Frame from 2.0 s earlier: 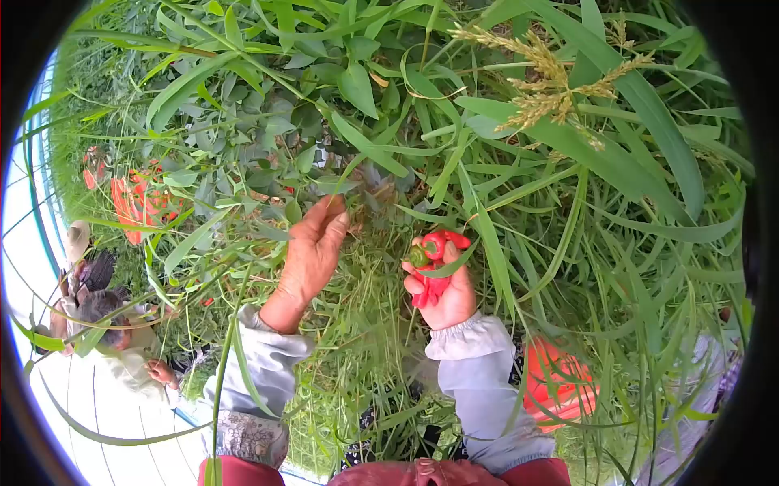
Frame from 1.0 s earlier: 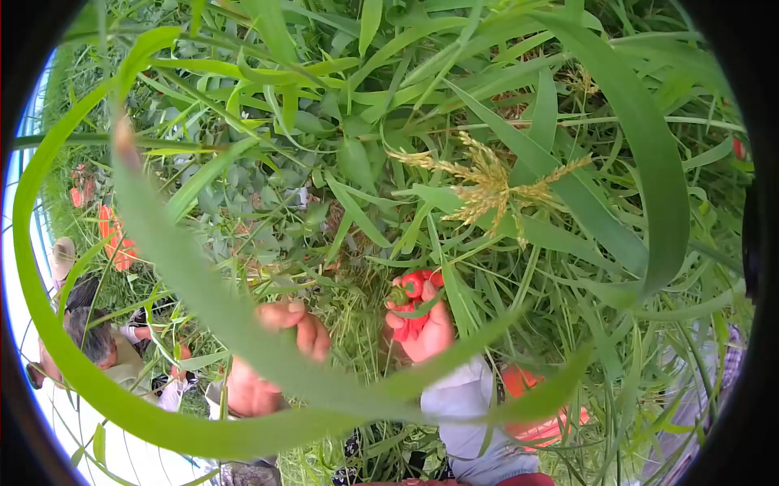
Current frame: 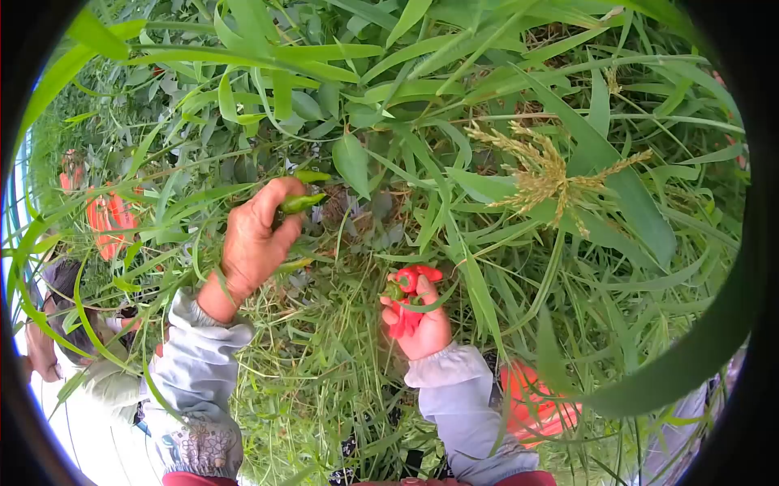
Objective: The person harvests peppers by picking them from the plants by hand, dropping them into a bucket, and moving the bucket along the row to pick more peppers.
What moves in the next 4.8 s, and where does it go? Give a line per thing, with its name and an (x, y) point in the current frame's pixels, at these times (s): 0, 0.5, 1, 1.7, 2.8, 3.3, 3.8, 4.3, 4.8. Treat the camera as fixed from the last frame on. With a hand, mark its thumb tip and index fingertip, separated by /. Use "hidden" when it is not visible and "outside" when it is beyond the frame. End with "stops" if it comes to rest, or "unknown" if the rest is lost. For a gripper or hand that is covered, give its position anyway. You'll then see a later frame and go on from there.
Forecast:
handful of red and green peppers: (409, 298) (382, 315) (398, 311) (390, 313) (387, 316) (385, 316) (383, 317) (384, 319) (352, 339)
left hand: (297, 220)/(299, 194) (355, 281)/(357, 270) (406, 315)/(383, 265) (343, 158)/(345, 165) (297, 168)/(291, 159) (270, 174)/(276, 168) (258, 256)/(275, 257) (286, 301)/(291, 287) (299, 326)/(305, 308)
right hand: (429, 278)/(406, 273) (397, 307)/(376, 289) (406, 299)/(381, 281) (406, 297)/(381, 282) (408, 296)/(380, 283) (404, 297)/(377, 285) (400, 297)/(374, 283) (399, 297)/(374, 284) (351, 326)/(338, 316)

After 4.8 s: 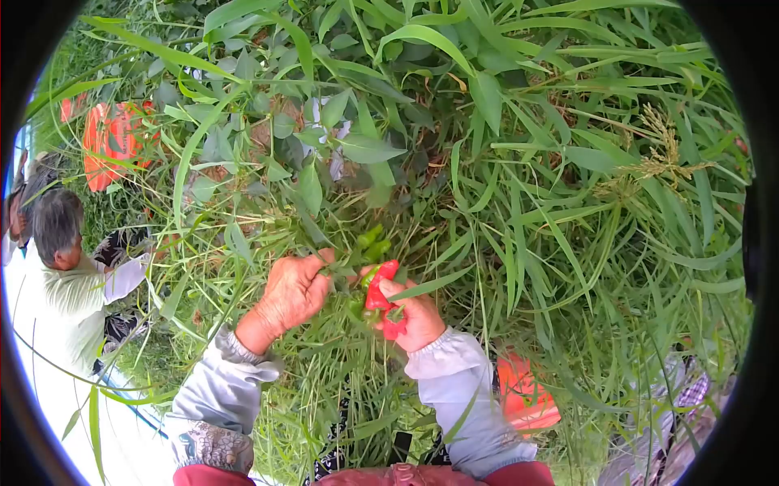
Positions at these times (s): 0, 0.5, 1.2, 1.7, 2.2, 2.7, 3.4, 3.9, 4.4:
handful of red and green peppers: (382, 299) (390, 305) (372, 323) (363, 322) (351, 337) (342, 353) (325, 375) (378, 343) (383, 337)
handful of green peppers: (372, 244) (372, 244) (349, 278) (346, 279) (283, 335) (325, 415) (307, 435) (299, 371) (317, 296)
left hand: (324, 279)/(333, 259) (351, 279)/(351, 258) (355, 289)/(366, 244) (323, 280)/(329, 267) (301, 340)/(299, 328) (345, 408)/(334, 398) (322, 425)/(314, 408) (329, 374)/(323, 361) (335, 302)/(338, 284)
right hand: (387, 284)/(368, 273) (406, 289)/(372, 277) (386, 326)/(344, 312) (375, 324)/(338, 311) (354, 343)/(331, 330) (345, 354)/(323, 337) (328, 379)/(308, 372) (387, 336)/(350, 333) (402, 331)/(356, 328)

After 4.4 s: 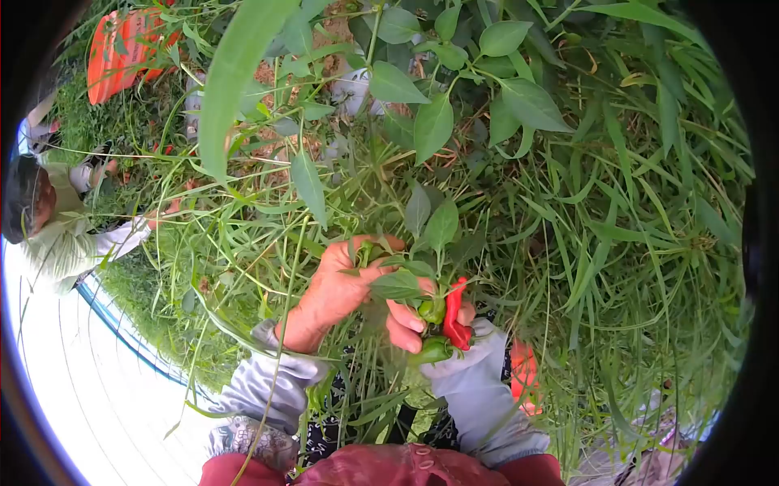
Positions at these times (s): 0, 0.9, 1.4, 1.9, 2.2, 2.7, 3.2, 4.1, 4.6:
handful of red and green peppers: (446, 321) (454, 316) (455, 315) (397, 345) (367, 350) stops
handful of green peppers: (363, 253) hidden hidden (346, 375) (260, 412) hidden hidden hidden hidden
left hand: (383, 264)/(388, 241) (391, 293)/(394, 257) (408, 300)/(423, 264) (358, 389)/(353, 362) (293, 430)/(298, 398) (364, 166)/(362, 161) (343, 116)/(345, 107) (384, 141)/(382, 125) (385, 150)/(381, 129)
right hand: (468, 317)/(414, 303) (478, 312)/(431, 284) (484, 311)/(441, 287) (415, 341)/(367, 327) (359, 353)/(336, 332) (353, 355)/(344, 331) stops

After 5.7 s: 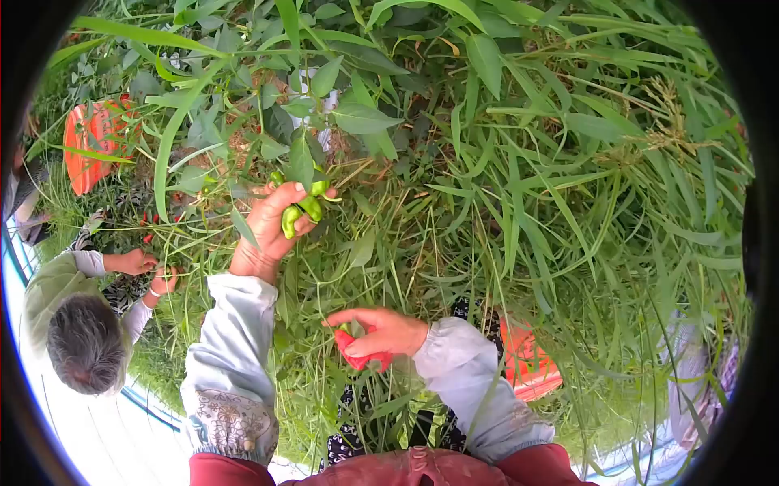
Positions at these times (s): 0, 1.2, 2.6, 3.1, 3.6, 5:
orange bucket: (527, 362) (527, 362) (596, 426) (722, 262) (672, 152) (666, 158)
left hand: (299, 183)/(312, 175) (537, 439)/(538, 429) (707, 290)/(714, 276) unknown
right hand: (352, 351)/(332, 325) (516, 407)/(515, 398) outside/(589, 470) (701, 387)/(710, 357) (681, 241)/(682, 225) (671, 229)/(663, 221)

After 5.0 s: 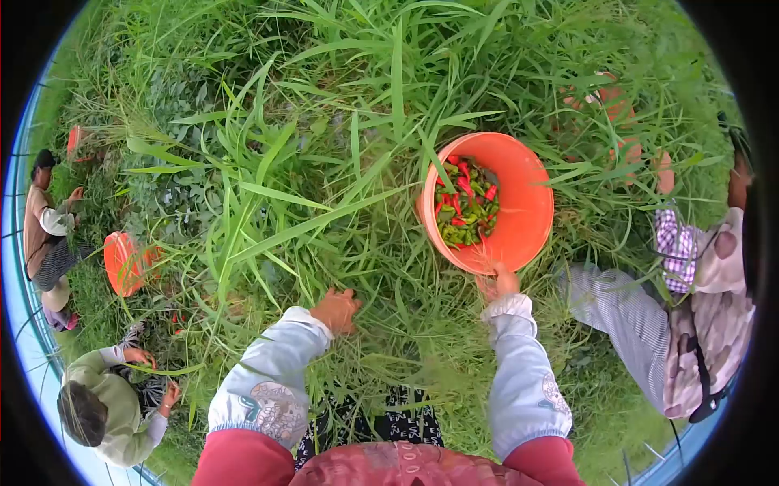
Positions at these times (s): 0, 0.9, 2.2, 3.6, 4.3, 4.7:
orange bucket: (487, 204) (481, 202) (340, 11) (362, 23) stops
left hand: (351, 326)/(359, 300) (265, 183)/(252, 162) (287, 318)/(282, 298) (372, 202)/(379, 196) (246, 205)/(245, 189) (258, 214)/(255, 204)
right hand: (495, 261)/(495, 257) (478, 264)/(492, 253) (377, 25)/(382, 26) (365, 205)/(354, 210) (375, 206)/(367, 213) (374, 203)/(367, 210)

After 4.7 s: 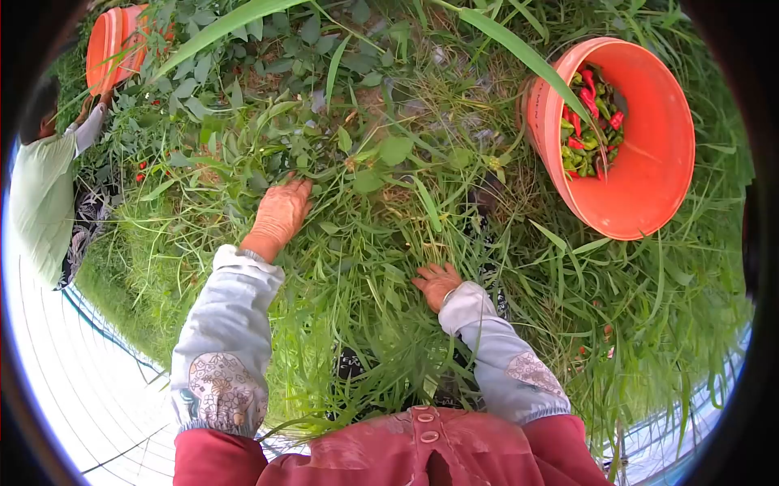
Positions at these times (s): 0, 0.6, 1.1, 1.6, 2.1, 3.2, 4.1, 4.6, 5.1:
left hand: (306, 205)/(307, 182) (446, 284)/(450, 258) (353, 308)/(360, 294) (343, 296)/(345, 285) (358, 289)/(358, 280) (265, 212)/(254, 189) (289, 233)/(287, 216) (302, 254)/(298, 231) (285, 235)/(274, 220)
right hand: (427, 290)/(416, 279) (563, 255)/(560, 240) (542, 347)/(547, 328) (546, 349)/(554, 327) (546, 342)/(550, 329) (450, 252)/(447, 228) (324, 119)/(320, 105) (332, 209)/(314, 203) (344, 220)/(314, 208)

